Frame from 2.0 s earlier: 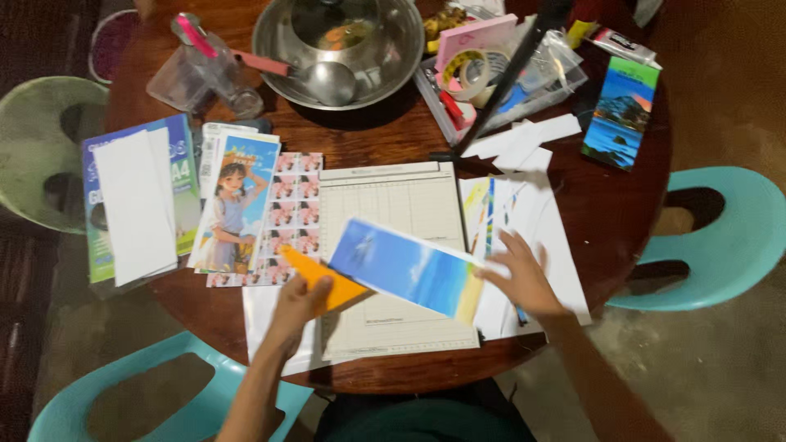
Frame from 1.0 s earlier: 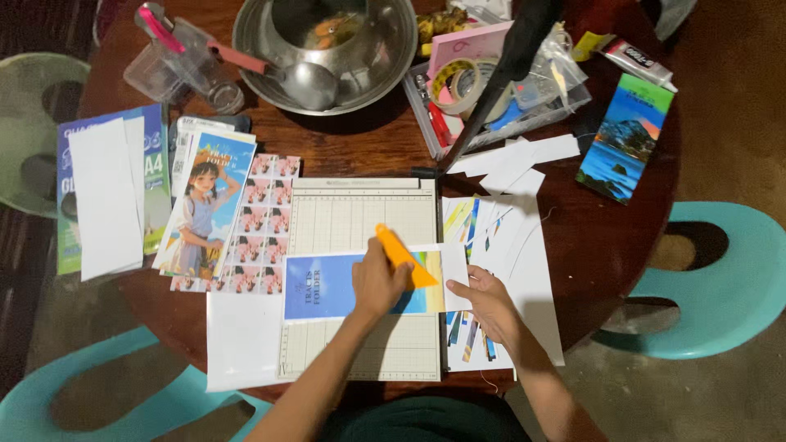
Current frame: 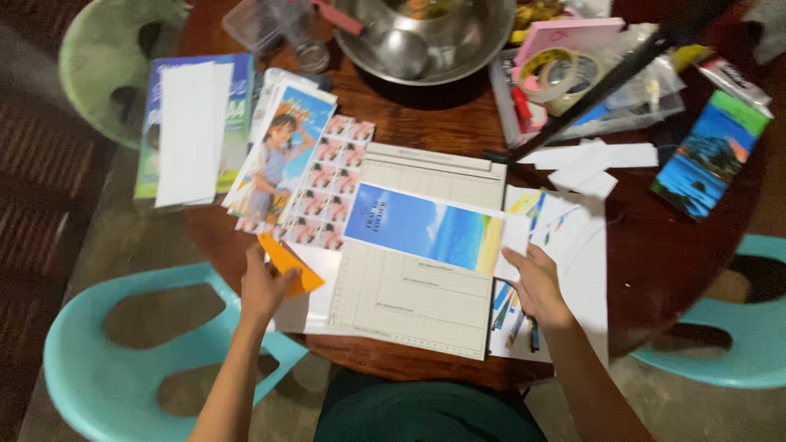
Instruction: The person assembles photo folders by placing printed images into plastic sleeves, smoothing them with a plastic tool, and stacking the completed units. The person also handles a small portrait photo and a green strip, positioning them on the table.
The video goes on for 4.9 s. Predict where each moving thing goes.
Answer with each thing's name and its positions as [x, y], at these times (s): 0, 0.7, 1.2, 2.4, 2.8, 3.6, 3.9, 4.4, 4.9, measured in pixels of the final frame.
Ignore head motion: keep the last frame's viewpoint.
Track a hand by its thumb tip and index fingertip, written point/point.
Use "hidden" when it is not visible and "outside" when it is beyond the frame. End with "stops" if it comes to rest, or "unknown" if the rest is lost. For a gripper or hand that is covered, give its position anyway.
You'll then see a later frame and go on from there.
beach picture folder card: [432, 231] [417, 201] [417, 195] [419, 191] [416, 191] [414, 192] [405, 195] [409, 198] [397, 236]
black paper cutter blade arm: [614, 76] [614, 76] [614, 76] [614, 76] [614, 76] [639, 63] [524, 311] [489, 334] [661, 37]
left hand: [295, 268]/[262, 244] [477, 219]/[487, 191] [478, 216]/[486, 186] [479, 216]/[488, 184] [476, 215]/[488, 183] [477, 218]/[485, 183] [473, 217]/[482, 183] [475, 222]/[485, 188] [423, 306]/[450, 285]
right hand: [506, 249]/[504, 243] [498, 210]/[499, 208] [496, 209]/[498, 205] [488, 210]/[502, 189] [489, 200]/[501, 182] outside/[717, 76] [540, 366]/[544, 350] [486, 402]/[481, 388] [629, 141]/[609, 125]

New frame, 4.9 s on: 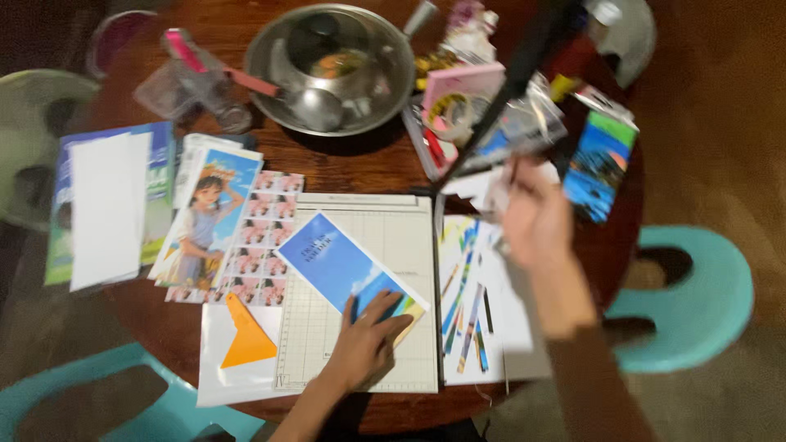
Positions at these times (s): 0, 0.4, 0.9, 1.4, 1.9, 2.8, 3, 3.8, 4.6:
beach picture folder card: [350, 276] [380, 283] [395, 302] [430, 300] [430, 302] [423, 304] stops
small white paper offcut: [501, 196] [474, 204] [473, 208] hidden hidden hidden hidden hidden hidden
left hand: [383, 341]/[406, 317] [362, 343]/[343, 310] [391, 359]/[374, 302] [402, 329]/[403, 281] [399, 326]/[384, 277] [392, 331]/[381, 278] [392, 333]/[380, 279] [404, 290]/[406, 257] [411, 293]/[411, 259]
right hand: [528, 174]/[511, 162] [469, 207]/[465, 207] [481, 229]/[481, 228] [474, 269]/[481, 259] [461, 323]/[460, 314] [457, 325]/[457, 320] [457, 325]/[457, 321] [450, 354]/[450, 346] [448, 369]/[448, 358]

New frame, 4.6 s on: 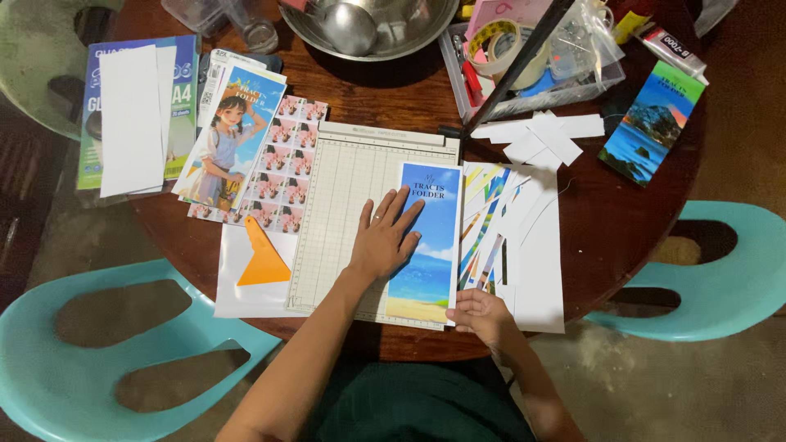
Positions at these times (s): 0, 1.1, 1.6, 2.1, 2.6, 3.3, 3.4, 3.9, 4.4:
beach picture folder card: [425, 242] [393, 229] [366, 262] [205, 161] [215, 131] stops
white laminating film sheet: [130, 122] [130, 122] [130, 122] [130, 122] [121, 126] [176, 111] [289, 177] [387, 267] [431, 294]
left hand: [417, 235]/[420, 202] [369, 263]/[359, 247] [320, 300]/[333, 285] [188, 206]/[193, 196] [129, 180]/[79, 179] [128, 181]/[132, 188] [202, 218]/[206, 218] [392, 214]/[394, 217] [461, 218]/[456, 227]
right hand: [448, 310]/[450, 301] [426, 266]/[429, 239] [433, 211]/[425, 211] [409, 214]/[409, 213] [404, 207]/[407, 209] [394, 201]/[399, 199] [392, 187]/[391, 183] [419, 209]/[430, 174] [460, 241]/[460, 187]

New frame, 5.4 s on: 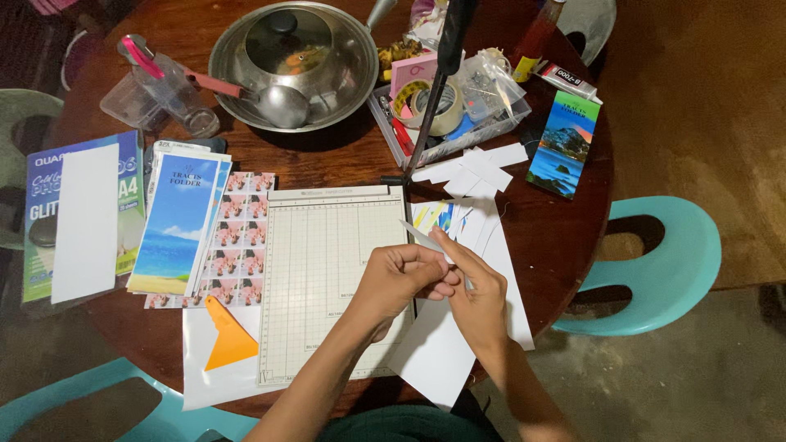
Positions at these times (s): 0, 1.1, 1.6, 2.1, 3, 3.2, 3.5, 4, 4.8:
white laminating film sheet: [436, 334] [419, 322] [426, 317] stops
left hand: [440, 265]/[448, 268] [430, 251]/[435, 255] [425, 254]/[428, 258] [415, 262]/[417, 267] stops
right hand: [443, 274]/[439, 231] [427, 270]/[421, 223] [430, 264]/[413, 226] [436, 259]/[402, 233] [433, 261]/[409, 232] stops

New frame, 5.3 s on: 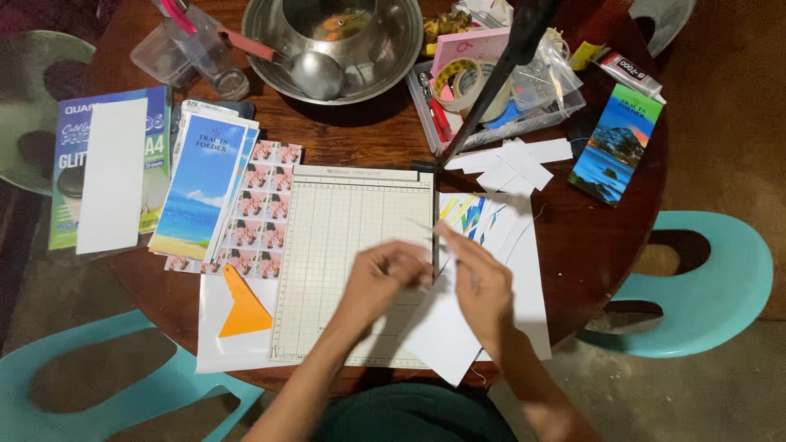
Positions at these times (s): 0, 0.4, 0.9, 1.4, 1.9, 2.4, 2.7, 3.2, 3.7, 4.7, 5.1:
white laminating film sheet: [442, 317] [457, 301] [445, 292] [444, 293] [431, 317] [430, 316] [430, 317] [426, 308] [427, 305] [407, 291] [362, 288]
left hand: [413, 261]/[417, 247] [362, 214]/[355, 183] [348, 299]/[354, 260] [313, 293]/[311, 261] [432, 264]/[434, 265] [431, 260]/[435, 266] [432, 259]/[437, 263] [432, 258]/[435, 258] [437, 268]/[438, 266] [413, 277]/[414, 258] [409, 277]/[403, 248]
right hand: [460, 258]/[446, 229] [486, 247]/[490, 218] [472, 236]/[473, 207] [463, 237]/[460, 211] [441, 258]/[421, 225] [443, 256]/[423, 226] [439, 256]/[423, 224] [439, 260]/[433, 230] [453, 245]/[444, 244] [452, 249]/[448, 237] [442, 257]/[425, 242]

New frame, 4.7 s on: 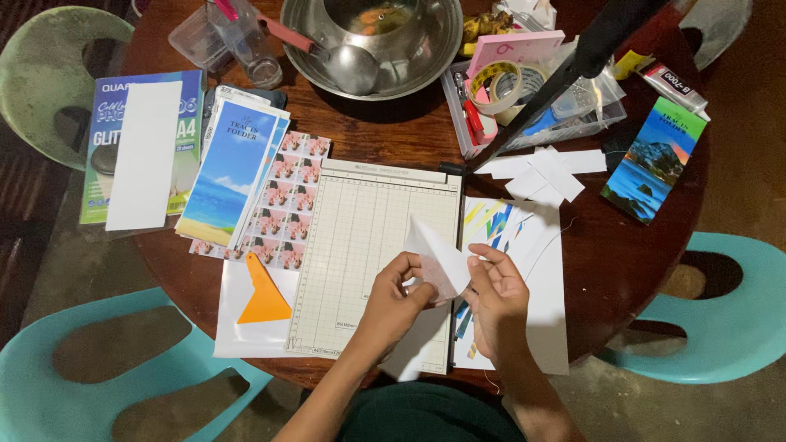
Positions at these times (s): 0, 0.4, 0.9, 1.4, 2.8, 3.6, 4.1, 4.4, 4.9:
white laminating film sheet: [425, 301] [380, 293] [371, 297] [382, 292] [411, 311] [403, 314] [407, 312] [410, 322] [436, 328]
left hand: [433, 288]/[435, 268] [428, 287]/[424, 257] [425, 281]/[423, 253] [445, 282]/[432, 246] [408, 256]/[410, 254] [413, 254]/[417, 258] [400, 247]/[405, 255] [425, 274]/[422, 268] [414, 267]/[422, 270]
right hand: [475, 263]/[471, 249] [463, 270]/[447, 253] [428, 302]/[435, 247] [450, 282]/[447, 250] [464, 273]/[468, 235] [437, 273]/[446, 270] [459, 271]/[463, 279] [464, 281]/[467, 287] [484, 282]/[482, 283]

